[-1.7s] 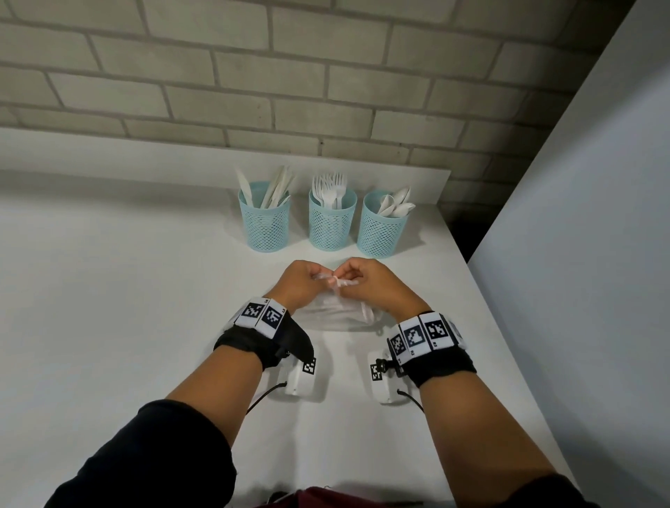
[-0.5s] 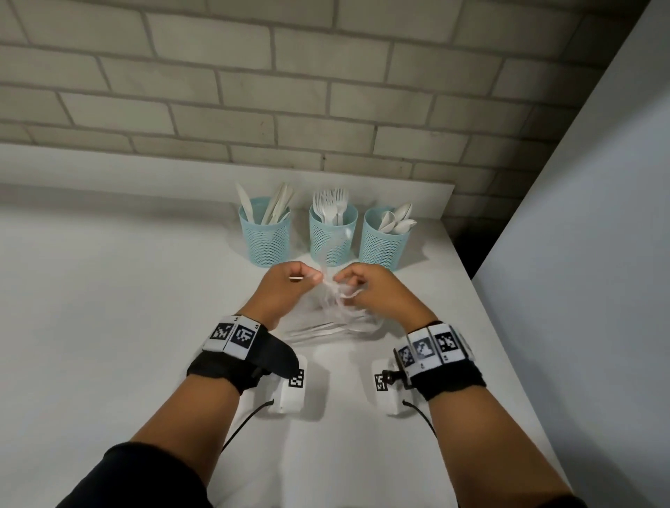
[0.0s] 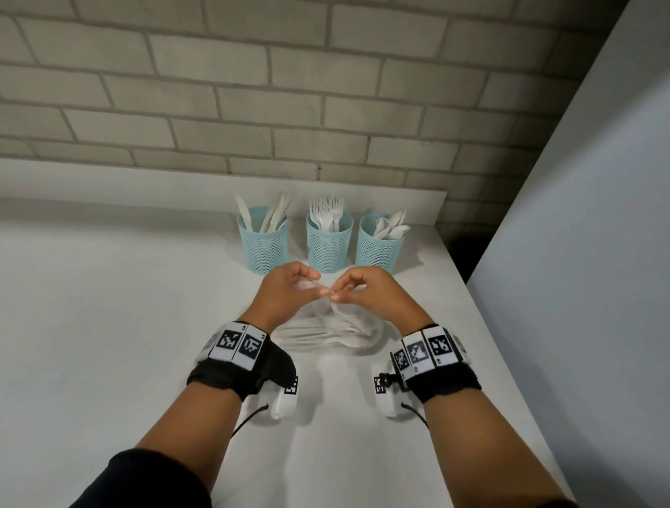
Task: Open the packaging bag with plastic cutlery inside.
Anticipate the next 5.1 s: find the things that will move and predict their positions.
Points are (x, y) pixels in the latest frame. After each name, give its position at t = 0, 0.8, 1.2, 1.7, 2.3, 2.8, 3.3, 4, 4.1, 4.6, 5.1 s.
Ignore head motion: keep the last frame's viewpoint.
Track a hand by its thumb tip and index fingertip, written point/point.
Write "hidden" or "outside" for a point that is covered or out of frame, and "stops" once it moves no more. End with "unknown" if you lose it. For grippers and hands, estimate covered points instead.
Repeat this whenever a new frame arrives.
clear plastic cutlery bag: (331, 327) (328, 306) (322, 314) (328, 322) (323, 314) (321, 319) (320, 327) (316, 318) stops
left hand: (328, 286)/(318, 278) (309, 254)/(303, 259) (273, 201)/(305, 246) (320, 288)/(303, 282) (282, 275)/(287, 279) (280, 279)/(267, 288) (297, 293)/(290, 300) (264, 263)/(256, 282) (274, 274)/(238, 280) (260, 283)/(271, 291) (273, 284)/(248, 288)
right hand: (329, 298)/(331, 290) (370, 241)/(368, 250) (400, 214)/(379, 232) (331, 272)/(329, 266) (355, 282)/(352, 285) (372, 265)/(380, 266) (337, 301)/(338, 290) (375, 267)/(373, 275) (359, 271)/(370, 269) (366, 287)/(364, 280) (373, 274)/(378, 276)

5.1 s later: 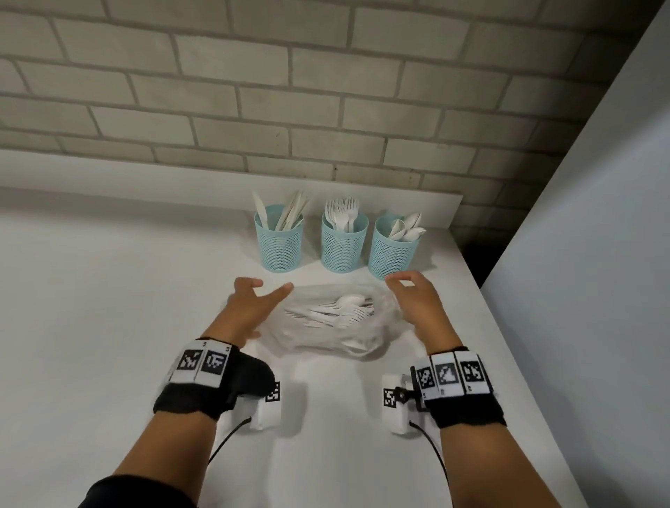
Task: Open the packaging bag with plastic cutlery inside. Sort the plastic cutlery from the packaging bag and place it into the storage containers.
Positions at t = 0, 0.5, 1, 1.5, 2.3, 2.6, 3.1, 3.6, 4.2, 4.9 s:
clear plastic cutlery bag: (333, 318) (331, 316) (332, 314) (330, 314) (349, 320) (347, 318) (340, 323) (336, 319) stops
white plastic knife: hidden hidden hidden hidden hidden hidden hidden (338, 258) (328, 272) (303, 252)
pair of white plastic forks: hidden hidden hidden hidden hidden hidden (334, 285) (340, 264) (335, 268) (355, 212)
left hand: (289, 283)/(263, 286) (278, 292)/(281, 301) (284, 285)/(286, 288) (277, 313)/(286, 282) (339, 319)/(330, 298) (338, 306)/(333, 288) (333, 286)/(328, 293) (344, 249)/(350, 256) (334, 254)/(347, 255) (304, 235)/(318, 238)
right hand: (388, 276)/(392, 278) (374, 299)/(376, 293) (383, 290)/(386, 286) (381, 302)/(365, 280) (372, 293)/(364, 279) (375, 290)/(367, 277) (379, 287)/(370, 274) (351, 224)/(345, 228) (335, 233)/(351, 219) (368, 192)/(368, 189)

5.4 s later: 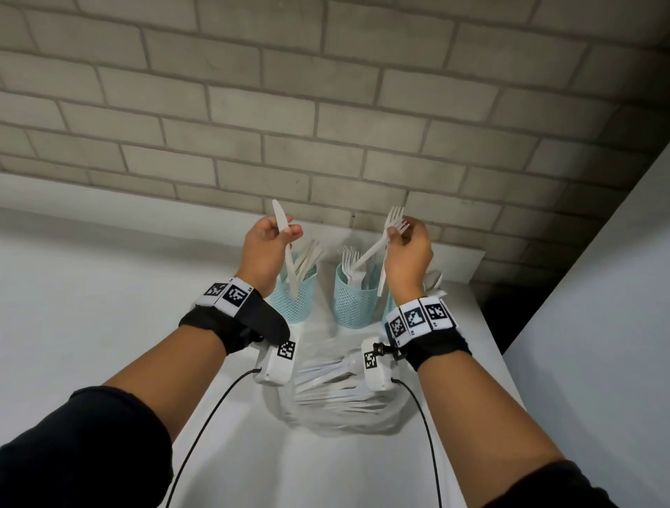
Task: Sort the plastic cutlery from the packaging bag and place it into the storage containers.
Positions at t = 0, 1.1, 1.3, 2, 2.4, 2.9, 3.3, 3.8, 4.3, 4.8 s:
clear plastic cutlery bag: (337, 391) (337, 391) (337, 391) (337, 391) (357, 395) (356, 396) (346, 398) (344, 397) (350, 401) (350, 401)
pair of white plastic forks: (381, 247) (376, 250) (372, 262) hidden hidden hidden hidden hidden hidden hidden
pair of white plastic spoons: hidden hidden hidden hidden hidden hidden (339, 373) (334, 366) (341, 321) (352, 337)
small bunch of white plastic forks: hidden hidden hidden hidden hidden hidden hidden (331, 347) (329, 311) (325, 320)
left hand: (293, 228)/(292, 220) (288, 234)/(285, 228) (290, 248)/(287, 240) (346, 314)/(352, 316) (355, 393)/(346, 360) (342, 401)/(339, 363) (349, 391)/(329, 386) (347, 362)/(349, 368) (357, 304)/(362, 316) (354, 323)/(369, 321)
right hand: (396, 227)/(402, 218) (380, 230)/(392, 211) (367, 248)/(368, 231) (359, 316)/(355, 318) (381, 364)/(368, 345) (391, 352)/(370, 339) (395, 354)/(375, 343) (390, 355)/(374, 344) (355, 281)/(344, 285) (354, 301)/(349, 294)

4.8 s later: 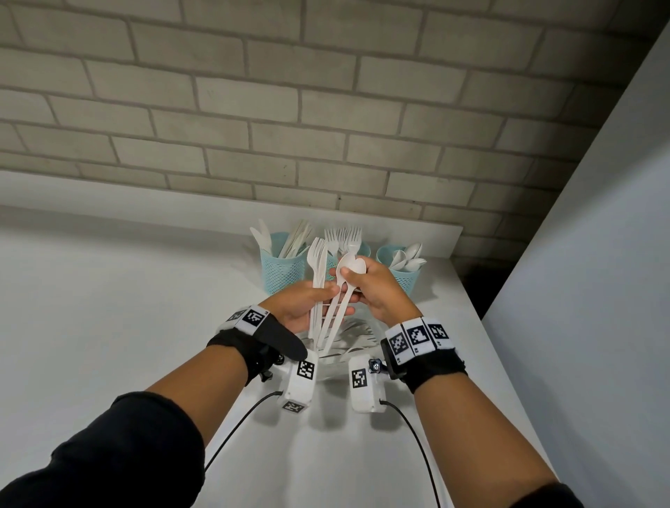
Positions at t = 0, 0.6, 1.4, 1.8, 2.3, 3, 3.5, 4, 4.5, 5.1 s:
pair of white plastic spoons: (340, 301) (429, 215) hidden hidden hidden hidden hidden hidden hidden hidden
white plastic knife: (317, 290) (321, 281) (329, 284) (319, 279) (304, 220) hidden hidden hidden hidden hidden
small bunch of white plastic forks: (315, 287) (319, 279) (321, 276) (308, 271) (263, 272) (314, 272) (362, 239) (347, 253) hidden hidden
left hand: (342, 287)/(355, 286) (338, 269)/(350, 278) (333, 266)/(350, 268) (322, 258)/(334, 261) (265, 250)/(287, 257) (322, 251)/(336, 262) (330, 262)/(343, 279) (323, 305)/(324, 314) (339, 341)/(336, 323) (340, 350)/(326, 325)
right hand: (341, 269)/(336, 263) (455, 194)/(453, 191) (387, 215)/(394, 200) (317, 253)/(316, 250) (321, 190)/(320, 189) (305, 235)/(310, 236) (376, 216)/(375, 211) (352, 240)/(351, 242) (350, 306)/(348, 308) (375, 318)/(360, 307)

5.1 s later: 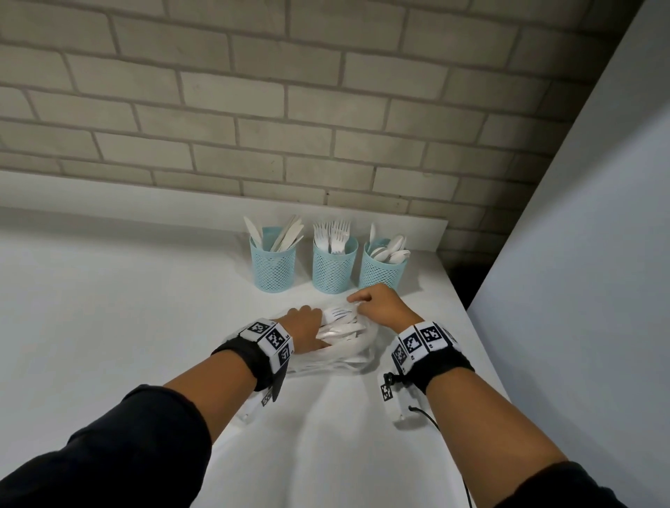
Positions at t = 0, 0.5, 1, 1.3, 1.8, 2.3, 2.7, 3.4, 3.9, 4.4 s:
clear plastic cutlery bag: (335, 341) (327, 342) (329, 344) (329, 344) (314, 338) stops
white plastic spoon: hidden (322, 329) (323, 317) (323, 314) (330, 276) (327, 283) (349, 279) (412, 218) hidden hidden
white plastic knife: hidden hidden hidden hidden (318, 273) (311, 282) (304, 289) (311, 279) (311, 281) (307, 276)
small bunch of white plastic forks: hidden hidden (313, 307) (312, 304) (312, 278) (305, 287) (304, 292) (313, 277) (313, 277) (299, 283)
left hand: (330, 341)/(315, 318) (327, 335)/(317, 312) (323, 319)/(322, 330) (323, 311)/(324, 314) (329, 266)/(338, 268) (324, 277)/(338, 270) (318, 280)/(328, 273) (315, 273)/(327, 271) (315, 276)/(330, 273) (311, 264)/(325, 266)
right hand: (363, 310)/(348, 299) (363, 308)/(349, 300) (358, 307)/(351, 301) (358, 304)/(350, 302) (333, 243)/(327, 241) (334, 247)/(325, 254) (352, 245)/(345, 247) (441, 191)/(434, 191) (382, 217)/(383, 209) (311, 238)/(316, 235)

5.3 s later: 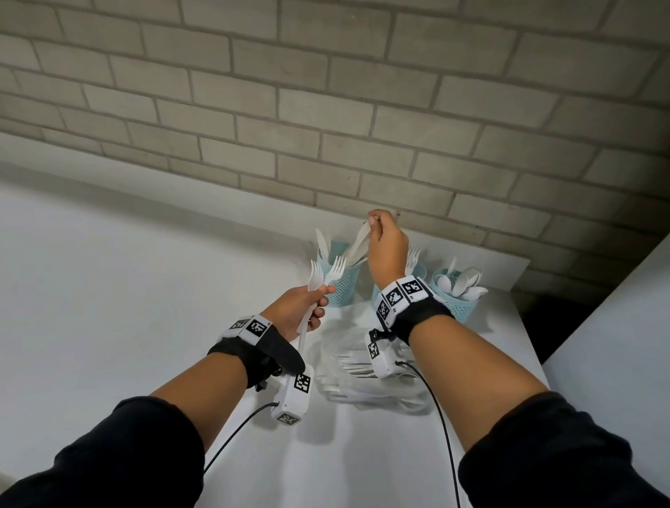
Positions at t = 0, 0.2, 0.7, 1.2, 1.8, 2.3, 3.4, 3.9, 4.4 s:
clear plastic cutlery bag: (364, 373) (364, 373) (364, 373) (364, 373) (364, 373) (364, 373) (364, 373) (413, 395) (410, 392)
small bunch of white plastic forks: (313, 300) (316, 296) (337, 299) (362, 299) (362, 297) (434, 240) hidden hidden hidden
left hand: (326, 284)/(334, 289) (326, 285)/(337, 282) (349, 290)/(365, 284) (367, 280)/(381, 294) (375, 276)/(383, 295) (372, 294)/(381, 309) (392, 377)/(385, 351) (386, 376)/(376, 356) (384, 370)/(373, 357)
right hand: (374, 217)/(368, 217) (354, 242)/(347, 234) (347, 243)/(348, 252) (380, 261)/(372, 258) (365, 252)/(375, 270) (459, 215)/(453, 216) (409, 324)/(396, 325) (418, 342)/(406, 325) (419, 333)/(408, 325)

